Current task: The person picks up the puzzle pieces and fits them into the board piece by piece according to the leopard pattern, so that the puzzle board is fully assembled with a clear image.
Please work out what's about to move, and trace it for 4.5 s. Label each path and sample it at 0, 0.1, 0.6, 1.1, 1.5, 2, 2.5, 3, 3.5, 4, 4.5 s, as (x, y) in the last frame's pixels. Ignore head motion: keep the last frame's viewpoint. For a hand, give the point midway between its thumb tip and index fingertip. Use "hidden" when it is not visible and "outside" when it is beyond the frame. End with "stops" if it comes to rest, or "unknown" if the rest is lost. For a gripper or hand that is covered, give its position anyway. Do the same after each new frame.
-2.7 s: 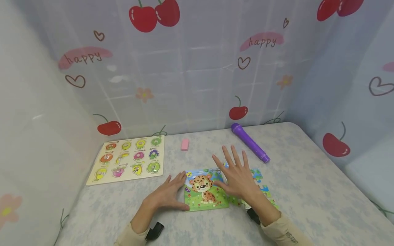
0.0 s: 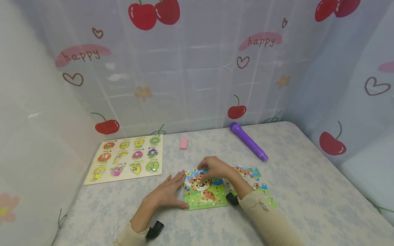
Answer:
right hand: (200, 175) (198, 176) (194, 177) (194, 177) (194, 177) (202, 175) (224, 171) (240, 170) (243, 172) stops

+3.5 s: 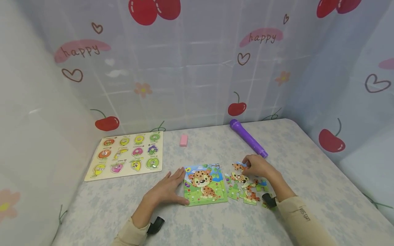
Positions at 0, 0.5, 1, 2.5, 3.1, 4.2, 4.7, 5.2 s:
leopard forehead and sky puzzle piece: (240, 167) (239, 168) (238, 168) (233, 167) (210, 171) (201, 171) stops
right hand: (243, 169) (242, 169) (243, 169) (238, 168) (214, 171) (206, 172) stops

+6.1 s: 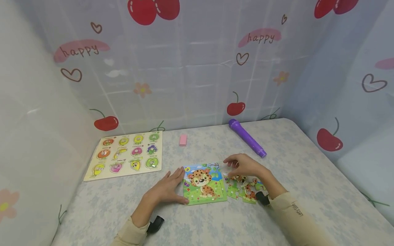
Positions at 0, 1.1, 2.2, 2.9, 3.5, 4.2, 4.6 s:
blue corner puzzle piece with leaves: hidden (252, 168) (252, 168) (253, 169) (245, 169) (217, 169) (214, 169)
right hand: (227, 170) (254, 168) (256, 170) (256, 170) (248, 170) (220, 170) (217, 170)

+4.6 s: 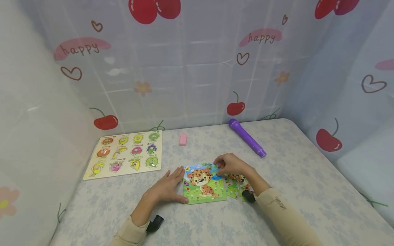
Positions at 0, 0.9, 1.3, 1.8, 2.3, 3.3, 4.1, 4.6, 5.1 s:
leopard cheek and grass puzzle piece: (232, 178) (232, 178) (232, 178) (232, 178) (232, 177) (231, 177) (230, 173) (228, 174) (217, 177)
right hand: (216, 170) (214, 170) (215, 170) (216, 170) (226, 173) (234, 178) (232, 175) (231, 174) (220, 176)

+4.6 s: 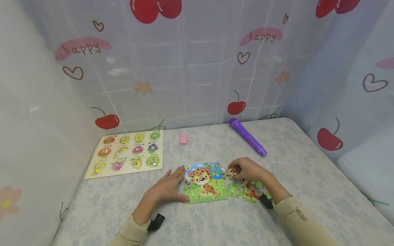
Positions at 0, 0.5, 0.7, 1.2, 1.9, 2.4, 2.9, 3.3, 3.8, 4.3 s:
leopard cheek and grass puzzle piece: (229, 173) (218, 176) (208, 176) (195, 180) stops
right hand: (232, 173) (221, 175) (212, 177) (204, 182) (198, 183) (197, 182) (201, 182) (206, 181) (226, 176) (240, 179)

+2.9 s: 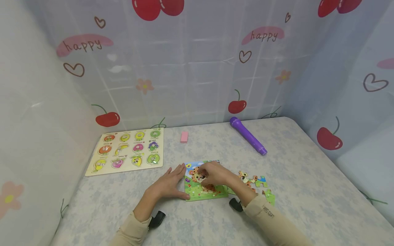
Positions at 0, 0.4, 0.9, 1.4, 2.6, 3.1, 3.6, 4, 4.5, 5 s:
leopard nose and chest puzzle piece: (243, 176) (243, 176) (243, 177) (243, 177) (245, 177) (244, 177) (244, 176) (244, 176) (237, 177) (221, 177)
right hand: (201, 180) (207, 180) (226, 175) (240, 177) (247, 177) (246, 178) (247, 177) (246, 176) (240, 177) (222, 178)

